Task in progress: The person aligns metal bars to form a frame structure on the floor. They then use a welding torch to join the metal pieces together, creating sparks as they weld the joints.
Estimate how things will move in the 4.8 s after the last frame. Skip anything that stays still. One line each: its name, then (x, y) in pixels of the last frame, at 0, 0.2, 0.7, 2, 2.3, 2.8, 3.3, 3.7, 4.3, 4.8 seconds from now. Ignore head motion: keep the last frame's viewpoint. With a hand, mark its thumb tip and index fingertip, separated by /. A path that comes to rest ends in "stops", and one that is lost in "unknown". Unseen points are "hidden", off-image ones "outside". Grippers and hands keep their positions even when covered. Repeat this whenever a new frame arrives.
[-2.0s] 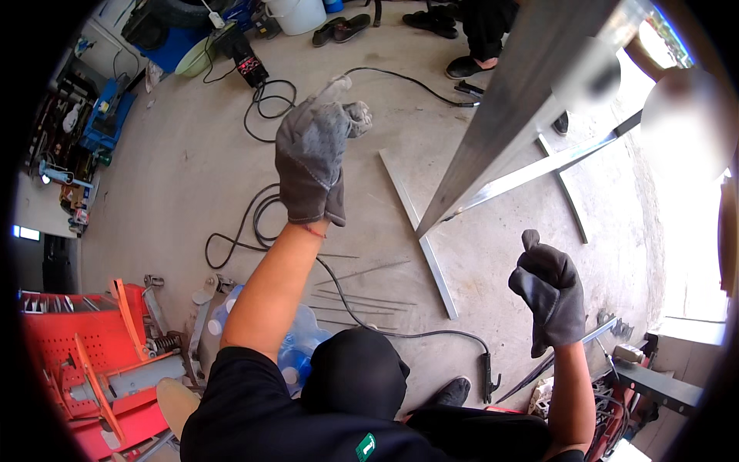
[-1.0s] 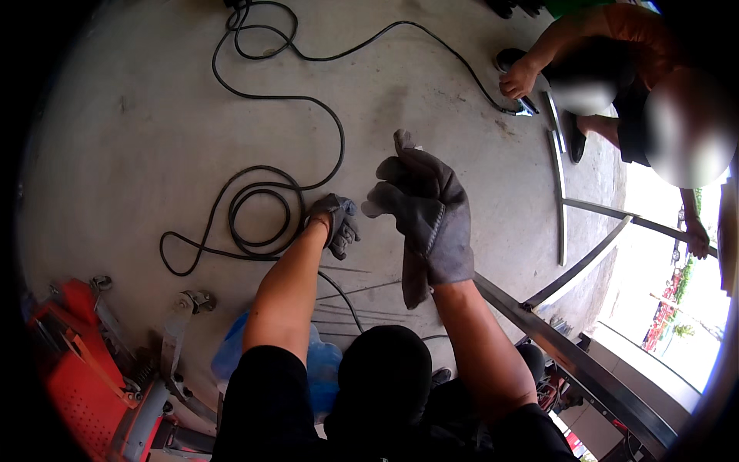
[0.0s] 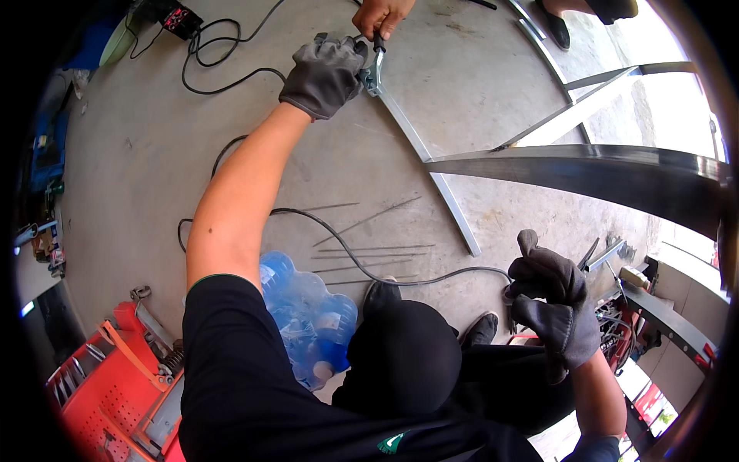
welding ground clamp: (373, 69) (378, 134) (419, 240) (401, 135) (414, 145) (417, 143) (411, 142) (420, 144) stops
short square steel bar: (430, 165) (430, 165) (430, 165) (430, 165) (430, 165) (433, 178) (418, 180) stops
left hand: (355, 72)/(361, 53) (369, 149)/(357, 139) (417, 263)/(420, 234) (402, 153)/(382, 146) (419, 150)/(401, 140) (414, 145)/(398, 137) (400, 147)/(388, 138) (402, 148)/(386, 144) (403, 142)/(386, 138) (394, 151)/(377, 148)
right hand: (517, 307)/(526, 251) (506, 298)/(513, 250) (439, 220)/(430, 231) (418, 233)/(411, 235) (420, 231)/(414, 240) (441, 210)/(458, 187) (431, 205)/(442, 188) (431, 204)/(442, 186) (433, 206)/(442, 188) (434, 207)/(441, 193)

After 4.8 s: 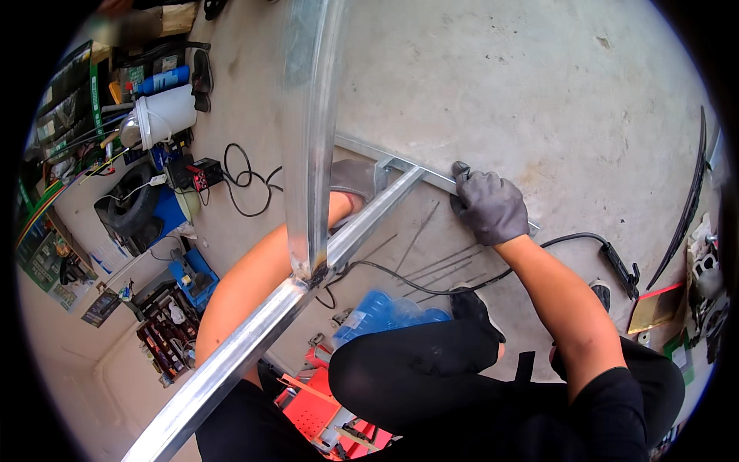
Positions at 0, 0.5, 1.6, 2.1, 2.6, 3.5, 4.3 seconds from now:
welding electrode rod: (418, 236) (418, 236) (418, 236) (418, 236) (418, 236) hidden (425, 219)
left hand: (376, 184)/(368, 186) (372, 179)/(363, 182) (374, 179)/(369, 178) (355, 176)/(339, 171) (393, 234)/(378, 213) (424, 171)/(419, 167) (438, 247)/(423, 231)
right hand: (463, 195)/(464, 174) (462, 190)/(464, 174) (460, 198)/(461, 174) (460, 194)/(461, 182) (460, 193)/(461, 168) (460, 195)/(463, 162) (573, 190)/(577, 150)

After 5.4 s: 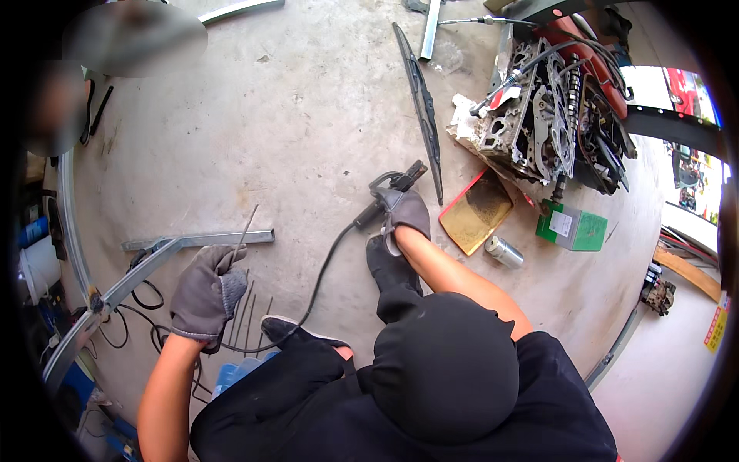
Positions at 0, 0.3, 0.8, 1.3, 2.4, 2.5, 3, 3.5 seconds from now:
black electrode holder: (390, 194) (386, 182) (344, 192) (400, 159) (373, 261) stops
welding electrode rod: (245, 234) (310, 214) (365, 271) (302, 173) (294, 240) (297, 239) (307, 258) (304, 255)
left hand: (243, 267)/(245, 244) (320, 169)/(331, 176) (351, 193)/(356, 188) (311, 208)/(313, 200) (271, 277)/(293, 234) (274, 276)/(297, 233) (275, 289)/(296, 242) (278, 287)/(295, 239)
right hand: (385, 194)/(394, 201) (368, 187)/(366, 171) (328, 225)/(326, 154) (384, 169)/(402, 173) (359, 243)/(367, 210) (360, 244)/(367, 210) (359, 244)/(358, 205) (356, 241)/(353, 201)

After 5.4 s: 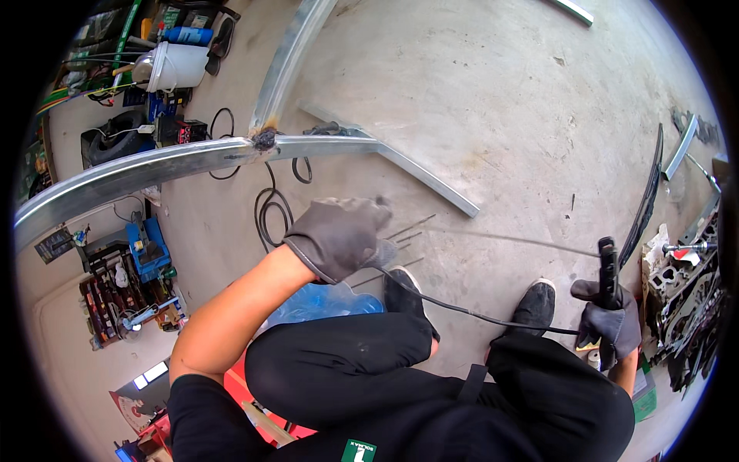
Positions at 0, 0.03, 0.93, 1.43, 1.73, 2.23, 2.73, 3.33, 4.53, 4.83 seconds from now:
black electrode holder: (607, 277) (625, 270) (529, 206) (519, 197) (527, 198) (520, 199) (506, 164) (566, 197) (533, 179) (516, 150)
welding electrode rod: (502, 237) (532, 213) (447, 159) (439, 155) (443, 153) (439, 157) (425, 124) (483, 148) (450, 140) (436, 122)
left hand: (372, 245)/(380, 218) (364, 238)/(366, 209) (386, 156)/(371, 151) (386, 156)/(373, 151) (386, 155)/(372, 151) (382, 159)/(366, 154) (385, 157)/(369, 153) (384, 154)/(363, 150) (360, 152)/(346, 137) (322, 147)/(310, 135)
right hand: (587, 308)/(583, 288) (599, 301)/(596, 281) (508, 234)/(508, 232) (501, 226)/(500, 226) (504, 228)/(504, 227) (502, 227)/(503, 228) (488, 194)/(491, 201) (541, 227)/(540, 236) (518, 211)/(521, 224) (506, 181)/(509, 199)

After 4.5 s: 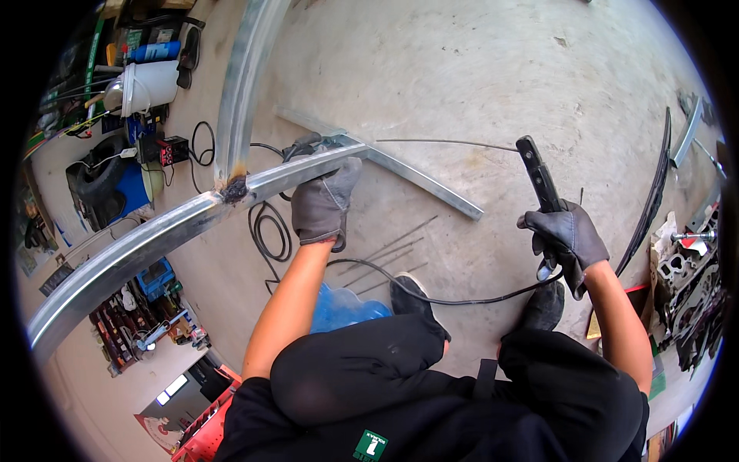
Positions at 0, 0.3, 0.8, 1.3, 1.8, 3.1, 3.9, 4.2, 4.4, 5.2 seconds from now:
black electrode holder: (539, 179) (520, 149) (525, 145) (523, 155) (558, 116) (528, 228) (519, 169) stops
welding electrode rod: (447, 141) (431, 124) (435, 118) (433, 135) (451, 114) (421, 175) (427, 139) stops
left hand: (349, 161)/(332, 146) (306, 165)/(293, 150) (270, 170)/(295, 154) (268, 167)/(298, 154) (264, 162)/(295, 151) (280, 158)/(292, 147) (301, 155)/(310, 149) stops
right hand: (525, 216)/(528, 227) (512, 186)/(515, 203) (518, 184)/(518, 201) (517, 197)/(521, 211) (565, 170)/(580, 179) (539, 271)/(556, 252) (507, 212)/(517, 223) stops

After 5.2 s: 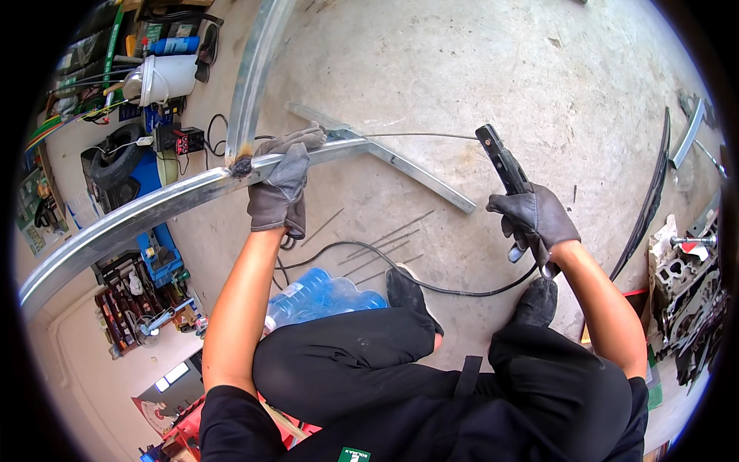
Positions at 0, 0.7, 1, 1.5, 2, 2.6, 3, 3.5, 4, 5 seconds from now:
black electrode holder: (503, 162) (506, 166) (512, 158) (503, 164) (510, 170) (512, 168) (508, 174) stops
welding electrode rod: (419, 134) (429, 138) (427, 120) (425, 136) (429, 135) (432, 129) (431, 141) (433, 141) (433, 141) (438, 144)

